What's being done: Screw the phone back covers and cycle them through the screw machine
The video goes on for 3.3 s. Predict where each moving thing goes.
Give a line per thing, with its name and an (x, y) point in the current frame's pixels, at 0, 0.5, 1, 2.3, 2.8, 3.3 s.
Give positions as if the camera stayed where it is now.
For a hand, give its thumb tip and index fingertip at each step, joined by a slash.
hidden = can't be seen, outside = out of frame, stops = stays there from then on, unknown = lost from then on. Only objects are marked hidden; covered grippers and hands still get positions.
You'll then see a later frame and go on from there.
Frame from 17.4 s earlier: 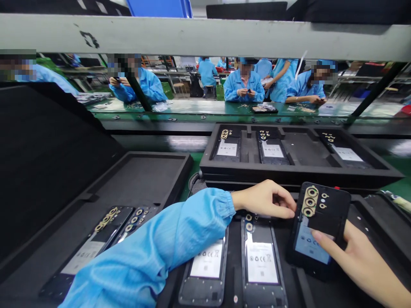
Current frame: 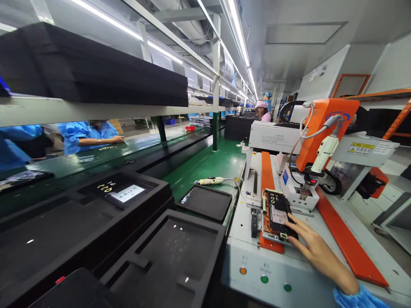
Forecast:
black phone with red tab: hidden hidden hidden (275, 216) (279, 214) (277, 225)
orange-edged phone: (279, 214) (286, 210) (179, 288) hidden hidden outside
right hand: (290, 238)/(283, 224) (304, 210)/(300, 211) (198, 281)/(207, 252) (291, 234)/(276, 219) (274, 229)/(271, 217) (230, 232)/(231, 219)

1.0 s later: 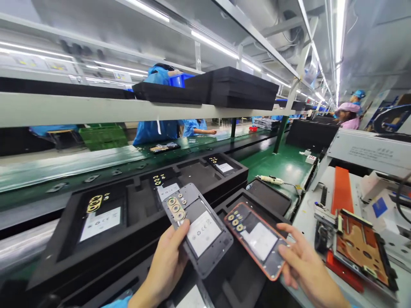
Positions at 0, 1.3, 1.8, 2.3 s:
black phone with red tab: (198, 228) (357, 236) (359, 239) (362, 244)
orange-edged phone: (257, 239) hidden hidden (234, 245)
right hand: (277, 240)/(275, 229) (381, 268)/(356, 241) (348, 252)/(344, 238) (299, 224)/(297, 215)

